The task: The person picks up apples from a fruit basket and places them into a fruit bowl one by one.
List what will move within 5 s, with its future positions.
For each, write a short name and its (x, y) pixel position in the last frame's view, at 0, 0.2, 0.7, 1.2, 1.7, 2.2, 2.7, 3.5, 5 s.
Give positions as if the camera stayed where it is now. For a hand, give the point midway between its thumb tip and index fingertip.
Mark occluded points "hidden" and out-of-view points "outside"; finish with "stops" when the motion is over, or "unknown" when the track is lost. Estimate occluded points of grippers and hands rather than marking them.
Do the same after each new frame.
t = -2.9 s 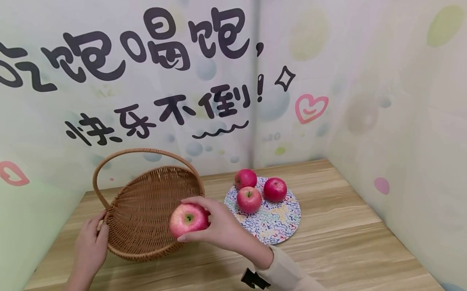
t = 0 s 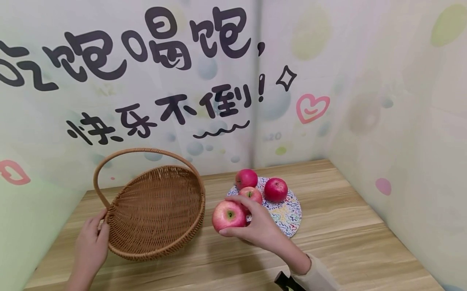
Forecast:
pinkish-red apple: (229, 217) (233, 217) (240, 215) (246, 212) (253, 209) (259, 207) (266, 203) (270, 201) (277, 201)
right hand: (222, 215) (225, 214) (233, 212) (238, 209) (246, 205) (253, 204) (260, 200) (264, 196) (272, 197)

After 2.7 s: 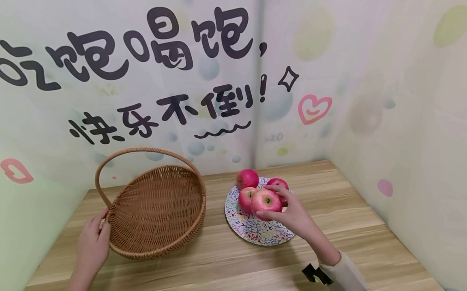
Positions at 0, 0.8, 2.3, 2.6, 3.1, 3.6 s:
pinkish-red apple: (266, 204) (271, 202) (278, 201) (278, 203) (277, 206) hidden
right hand: (261, 201) (265, 197) (272, 197) stops

